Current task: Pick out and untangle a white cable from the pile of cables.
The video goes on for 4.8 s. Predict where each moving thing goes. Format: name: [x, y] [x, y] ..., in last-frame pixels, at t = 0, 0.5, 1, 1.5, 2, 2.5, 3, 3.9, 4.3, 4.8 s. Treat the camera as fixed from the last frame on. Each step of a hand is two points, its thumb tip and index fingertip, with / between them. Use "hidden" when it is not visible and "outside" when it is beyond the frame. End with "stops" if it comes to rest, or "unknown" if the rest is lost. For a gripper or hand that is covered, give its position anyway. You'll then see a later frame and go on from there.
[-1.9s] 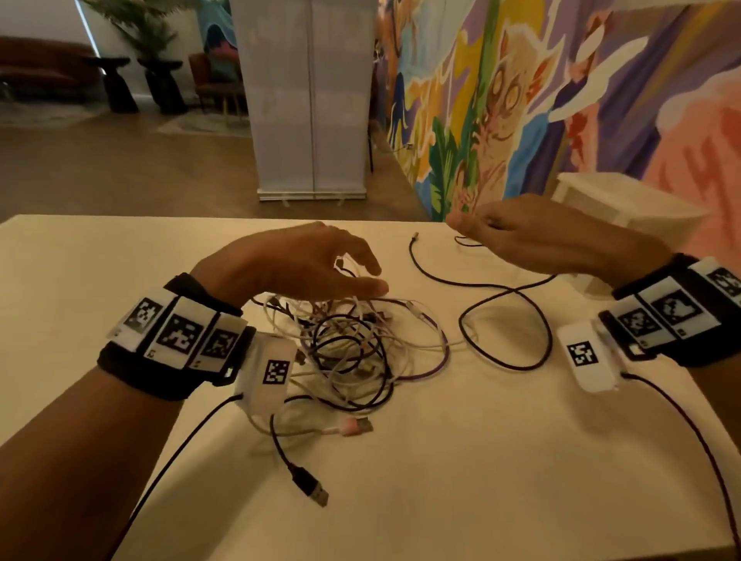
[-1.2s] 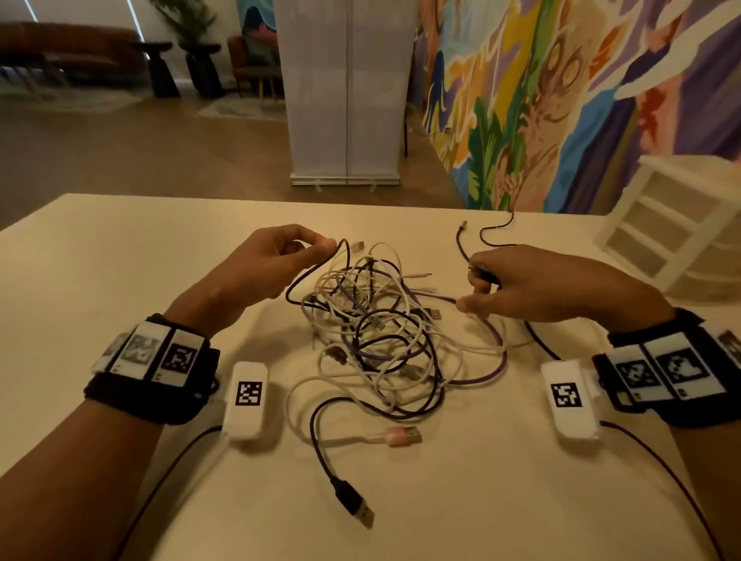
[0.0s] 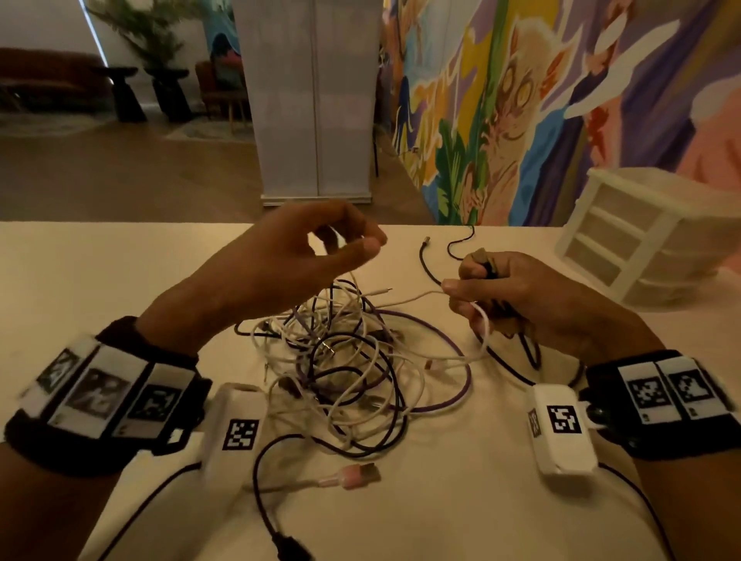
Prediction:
tangled pile of cables: [347, 364] [347, 364] [339, 363] [327, 362] [329, 365] [330, 364] [330, 368] [328, 379] [334, 363] [320, 367]
bunch of mostly black cables: [515, 330] [508, 324] [517, 316] [460, 303] [451, 314] [445, 314] [401, 316] [416, 339] [465, 264] [495, 275]
white cable: [463, 301] [472, 286] [481, 300] [400, 307] [371, 285] [354, 281] [342, 294] [313, 325] [377, 169] [297, 122]
left hand: [376, 241]/[382, 237] [356, 277]/[384, 265] [311, 307]/[309, 292] [294, 320]/[306, 298] [279, 373]/[305, 324] [279, 334]/[296, 308] [286, 339]/[298, 313] [291, 339]/[297, 314] [283, 335]/[301, 305] [282, 232]/[298, 234]
right hand: [447, 287]/[481, 278] [457, 267]/[481, 268] [460, 276]/[478, 279] [405, 307]/[427, 284] [385, 313]/[394, 291] [372, 309]/[383, 291] [325, 326]/[346, 296] [346, 355]/[362, 329] [414, 161]/[462, 162] [404, 180]/[440, 191]

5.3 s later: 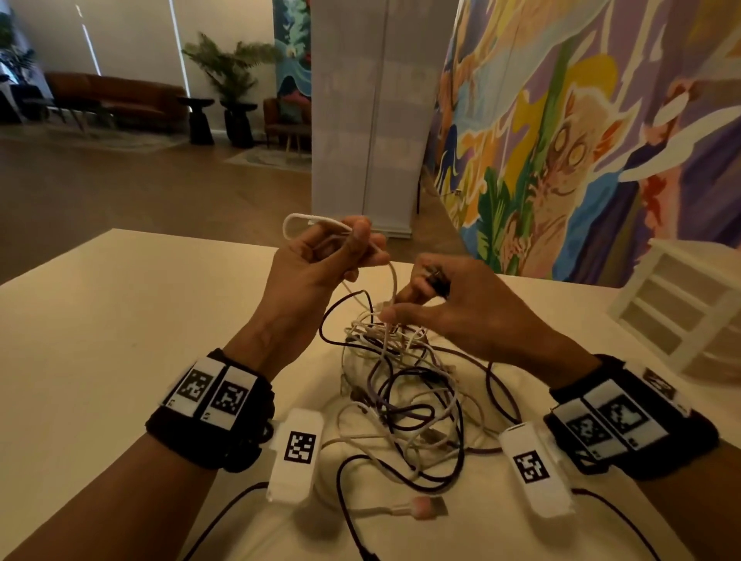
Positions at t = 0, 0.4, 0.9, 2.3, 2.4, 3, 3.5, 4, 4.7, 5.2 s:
tangled pile of cables: [403, 396] [418, 392] [413, 390] [417, 401] [417, 402] [418, 405] [418, 400] [423, 410] [414, 407] [401, 391]
bunch of mostly black cables: [492, 370] [509, 311] [535, 332] [479, 368] [479, 366] [478, 370] [521, 316] [487, 362] [482, 379] [532, 303]
white cable: [342, 228] [430, 171] [433, 240] [401, 330] [409, 317] [405, 332] [438, 216] [414, 275] [401, 287] [493, 236]
left hand: [357, 232]/[367, 227] [402, 304]/[411, 311] [366, 262]/[365, 246] [358, 340]/[374, 327] [357, 342]/[374, 332] [348, 322]/[359, 314] [359, 318]/[364, 299] [372, 343]/[386, 328] [376, 325]/[372, 317] [350, 299]/[356, 283]
right hand: [389, 311]/[425, 302] [446, 213]/[489, 216] [465, 245]/[506, 255] [420, 345]/[436, 329] [427, 334]/[446, 321] [406, 341]/[427, 329] [462, 230]/[482, 241] [399, 325]/[424, 318] [396, 346]/[417, 334] [527, 223]/[571, 228]

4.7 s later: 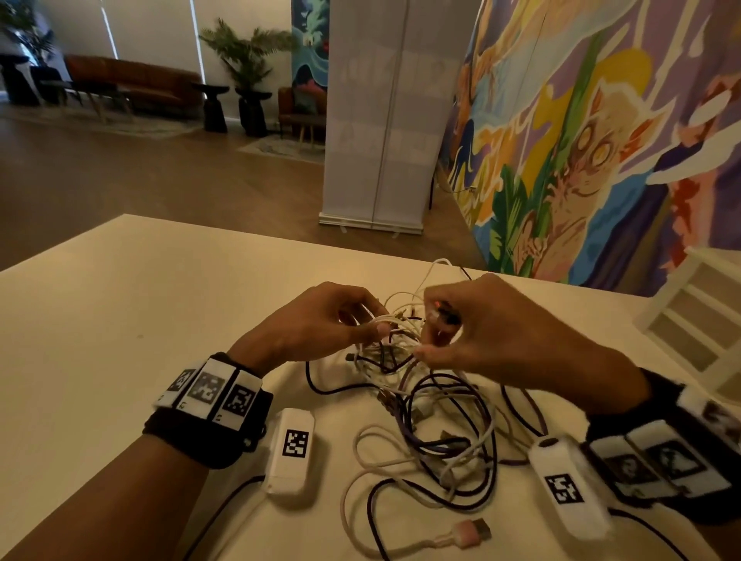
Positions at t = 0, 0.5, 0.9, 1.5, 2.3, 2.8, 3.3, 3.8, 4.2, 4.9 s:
tangled pile of cables: [431, 416] [417, 400] [419, 403] [422, 415] stops
bunch of mostly black cables: [509, 393] [567, 314] [567, 313] [497, 371] [600, 283] [585, 347] [545, 357] [542, 376] [556, 348] [527, 361]
white cable: [423, 289] [527, 239] [512, 224] [395, 210] [555, 160] [447, 162] [478, 223] [483, 274] [476, 352] [450, 347]
left hand: [393, 328]/[389, 318] [366, 298]/[373, 282] [403, 333]/[413, 312] [390, 250]/[389, 239] [407, 344]/[427, 277] [413, 218]/[427, 222] [438, 225]/[445, 249] [420, 284]/[432, 282] [451, 296]/[456, 303] [453, 316]/[449, 302]
right hand: [415, 352]/[440, 341] [566, 225]/[618, 234] [560, 215]/[607, 238] [368, 321]/[398, 300] [636, 134]/[665, 169] [512, 238]/[557, 270] [484, 265]/[527, 281] [502, 291]/[542, 315] [567, 271]/[539, 295] [468, 310]/[449, 283]

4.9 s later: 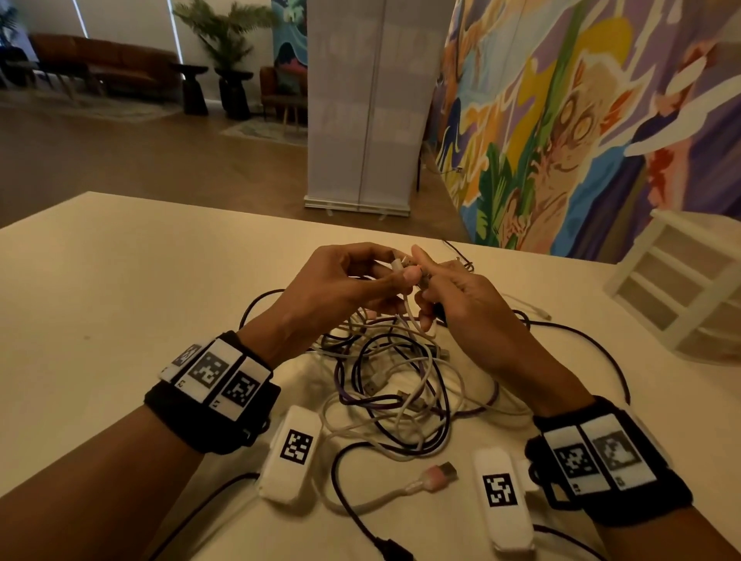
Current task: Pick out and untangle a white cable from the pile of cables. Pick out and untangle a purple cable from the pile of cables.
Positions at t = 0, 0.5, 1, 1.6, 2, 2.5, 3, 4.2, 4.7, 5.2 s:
bunch of mostly black cables: [486, 318] [455, 314] [453, 304] [463, 222] [461, 127] [411, 204] [526, 186] [477, 295] [471, 279] [472, 287]
white cable: [411, 307] [420, 302] [418, 287] hidden hidden hidden hidden hidden hidden hidden
left hand: [410, 273]/[409, 262] [397, 273]/[407, 261] [400, 259]/[403, 247] [352, 177]/[363, 167] [197, 55]/[224, 60] [198, 41]/[221, 43] [405, 132]/[413, 130] [443, 265]/[446, 260] [407, 262]/[419, 255] [419, 276]/[442, 253]
right hand: [428, 270]/[412, 245] [420, 282]/[423, 265] [423, 272]/[417, 257] [450, 248]/[463, 242] [512, 180]/[540, 226] [480, 290]/[495, 303] [588, 209]/[588, 205] [480, 286]/[468, 311] [432, 265]/[421, 297] [444, 283]/[433, 303]

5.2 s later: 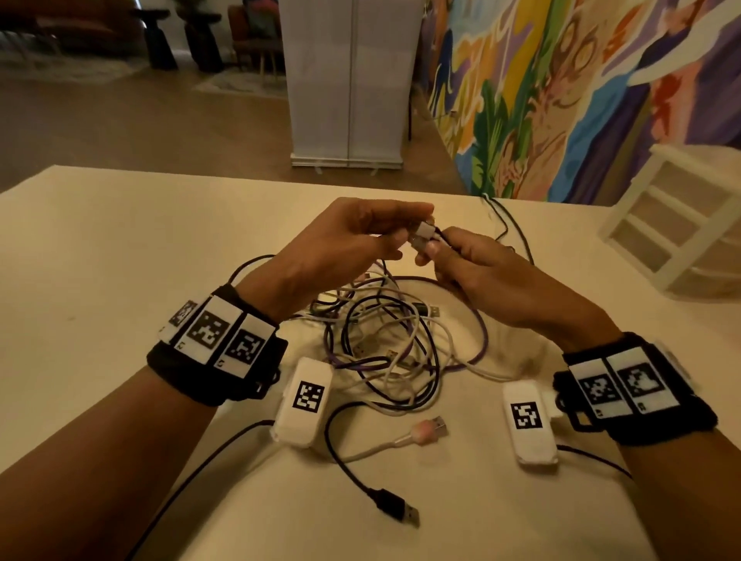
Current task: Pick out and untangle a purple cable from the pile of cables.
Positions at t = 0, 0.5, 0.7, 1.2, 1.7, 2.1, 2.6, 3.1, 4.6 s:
tangled pile of cables: [382, 341] [374, 353] [376, 329] [378, 307] [377, 306] [365, 303] [390, 315] [392, 312] [386, 308]
bunch of mostly black cables: [457, 243] [455, 298] [473, 236] [524, 225] [504, 232] [455, 256] [486, 214] [509, 231] [476, 238]
white cable with pink plug: [347, 459] [342, 480] [367, 452] [397, 384] [404, 342] [398, 264] [423, 246] [425, 210] [411, 215]
left hand: [401, 235]/[424, 209] [383, 313]/[397, 302] [369, 284]/[375, 280] [365, 269]/[367, 263] [380, 247]/[380, 242] [363, 205]/[363, 203] [409, 287]/[412, 224] [411, 280]/[411, 281] [377, 230]/[384, 250]
right hand: [428, 240]/[418, 262] [410, 327]/[436, 333] [442, 238]/[438, 252] [510, 196]/[494, 222] [471, 210]/[473, 244] [405, 281]/[402, 265] [463, 211]/[451, 217] [496, 187]/[464, 200] [435, 236]/[429, 272]

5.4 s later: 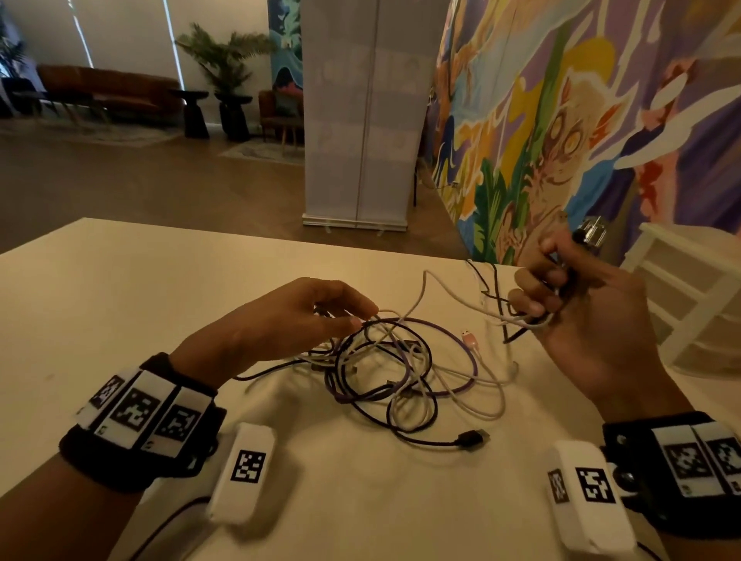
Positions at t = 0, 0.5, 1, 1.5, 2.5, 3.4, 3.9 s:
bunch of mostly black cables: [567, 266] [560, 276] [562, 270] [492, 291] [466, 311] [540, 260] [485, 283]
white cable with pink plug: [463, 303] [480, 360] [481, 371] [442, 326] [412, 321] [451, 259] [428, 294]
left hand: [357, 319]/[377, 310] [366, 368]/[375, 355] [361, 351]/[366, 344] [387, 310]/[396, 300] [382, 309]/[388, 321] [377, 304]/[391, 313] [384, 319]/[394, 326]
right hand: [559, 235]/[557, 258] [511, 258]/[535, 284] [551, 224]/[555, 293] [450, 272]/[426, 301] [432, 320]/[418, 308] [506, 251]/[495, 260] [437, 298]/[454, 227]

